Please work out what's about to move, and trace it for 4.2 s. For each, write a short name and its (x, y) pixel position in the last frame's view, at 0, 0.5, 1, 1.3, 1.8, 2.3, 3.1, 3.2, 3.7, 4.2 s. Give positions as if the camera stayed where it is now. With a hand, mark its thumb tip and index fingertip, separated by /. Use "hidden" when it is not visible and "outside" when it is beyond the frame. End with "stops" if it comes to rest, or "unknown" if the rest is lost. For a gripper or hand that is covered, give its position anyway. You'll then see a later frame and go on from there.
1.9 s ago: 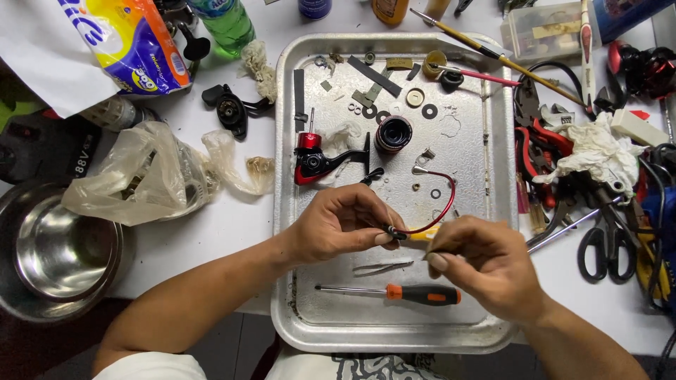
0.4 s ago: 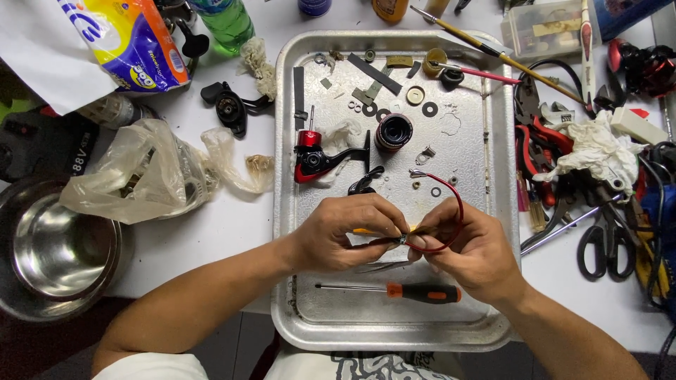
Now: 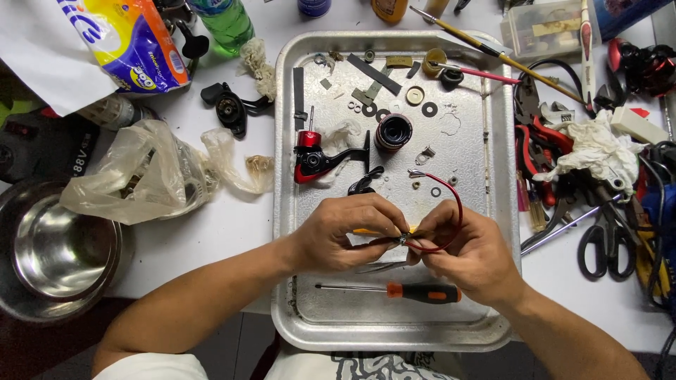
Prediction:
red bail wire with black arm: (461, 220) (460, 221) (452, 215) (455, 217) (453, 217) (451, 216) (448, 215) stops

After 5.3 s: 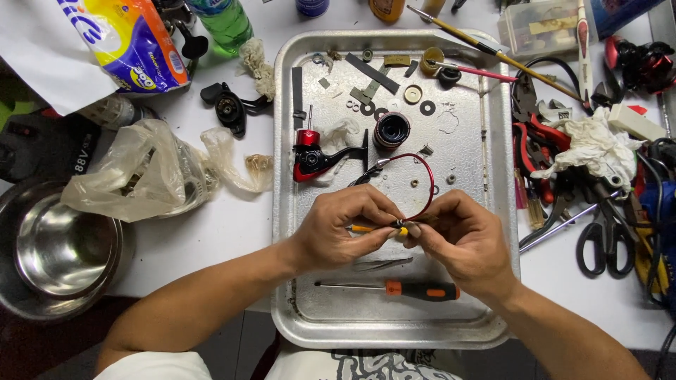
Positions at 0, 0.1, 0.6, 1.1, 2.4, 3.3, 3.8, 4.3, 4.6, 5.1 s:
red bail wire with black arm: (431, 182) (430, 181) (427, 181) (429, 181) (438, 189) (441, 189) (427, 185) (415, 194) stops
small folded piece of sandpaper: (416, 222) (415, 223) (415, 221) (415, 224) (416, 230) (447, 209) (431, 223) (424, 226) (419, 231) (418, 232)
left hand: (396, 232)/(392, 224) (396, 233)/(392, 225) (396, 233)/(392, 224) (394, 234)/(390, 228) (396, 235)/(392, 232) (392, 233)/(390, 222) (388, 224)/(385, 213) (390, 241)/(387, 219) (394, 250)/(391, 227) (395, 248)/(394, 230)
right hand: (411, 229)/(420, 220) (408, 230)/(416, 223) (411, 229)/(419, 221) (412, 234)/(419, 227) (414, 235)/(418, 224) (433, 213)/(438, 208) (424, 233)/(425, 224) (420, 237)/(420, 228) stops

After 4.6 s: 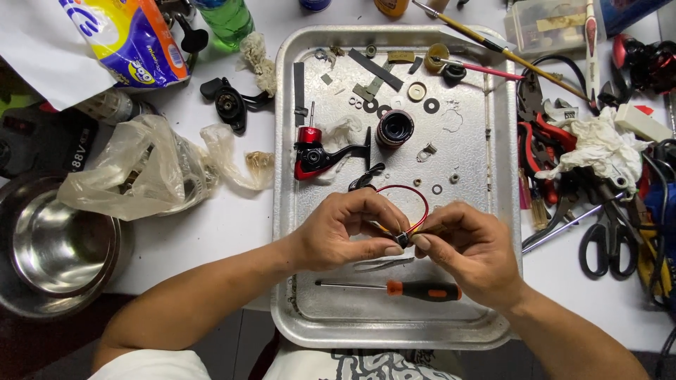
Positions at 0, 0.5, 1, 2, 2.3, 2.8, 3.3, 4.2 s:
small folded piece of sandpaper: (423, 231) (421, 233) (420, 232) (419, 234) (419, 233) (423, 237) (422, 240) (419, 244)

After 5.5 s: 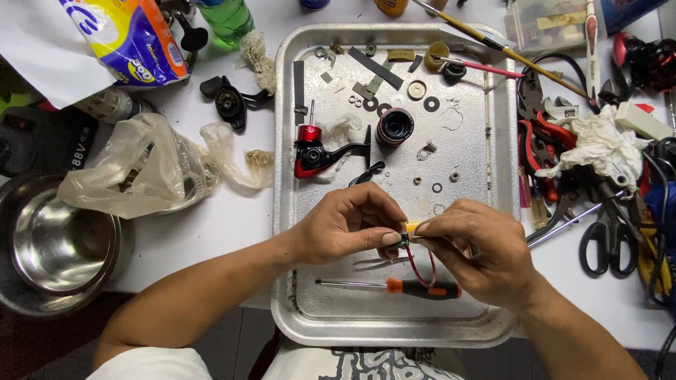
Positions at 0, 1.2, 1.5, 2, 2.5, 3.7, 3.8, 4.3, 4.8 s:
red bail wire with black arm: (426, 283) (404, 274) (405, 274) (423, 284) (425, 281) (424, 280) (433, 272) (439, 221) (440, 211)
small folded piece of sandpaper: (419, 236) (409, 244) (409, 243) (417, 239) (418, 240) (419, 241) (435, 227) (433, 240) (417, 236)
left hand: (396, 239)/(404, 218) (397, 247)/(407, 215) (398, 244)/(407, 214) (393, 232)/(402, 214) (397, 239)/(406, 229) (393, 235)/(398, 217) (392, 232)/(402, 211) (386, 226)/(387, 208) (387, 229)/(383, 213)
right hand: (424, 235)/(419, 233) (410, 254)/(403, 256) (412, 250)/(404, 254) (417, 240)/(414, 237) (419, 241)/(415, 236) (421, 240)/(419, 240) (440, 230)/(437, 222) (435, 246)/(443, 235) (423, 238)/(425, 231)

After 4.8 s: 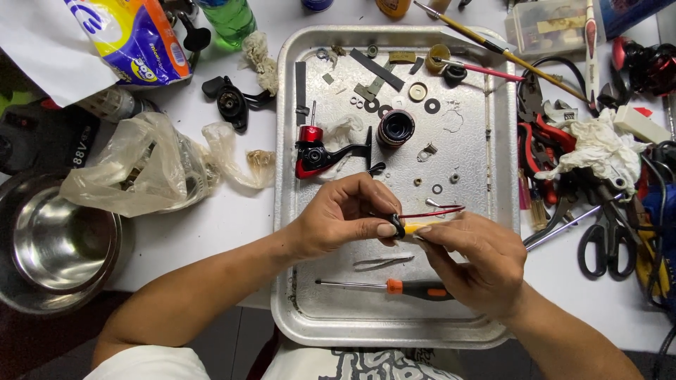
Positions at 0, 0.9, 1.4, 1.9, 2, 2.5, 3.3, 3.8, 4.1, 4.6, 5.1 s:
red bail wire with black arm: (441, 212) (442, 199) stops
left hand: (388, 230)/(385, 214) (407, 247)/(404, 236) (404, 244)/(402, 230) stops

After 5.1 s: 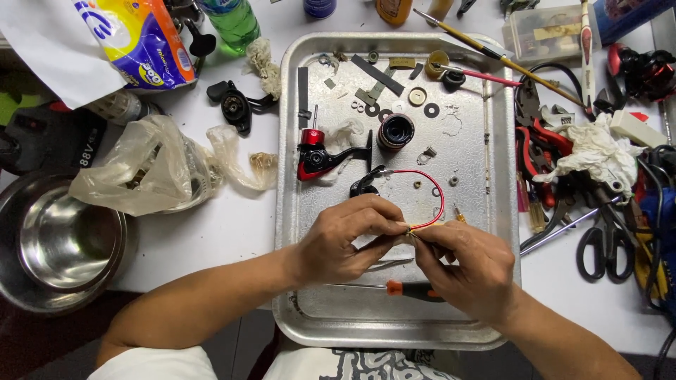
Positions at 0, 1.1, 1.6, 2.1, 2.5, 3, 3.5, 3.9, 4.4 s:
left hand: (404, 243)/(402, 229) (397, 235)/(393, 218) (400, 237)/(396, 222) (402, 241)/(399, 229) stops

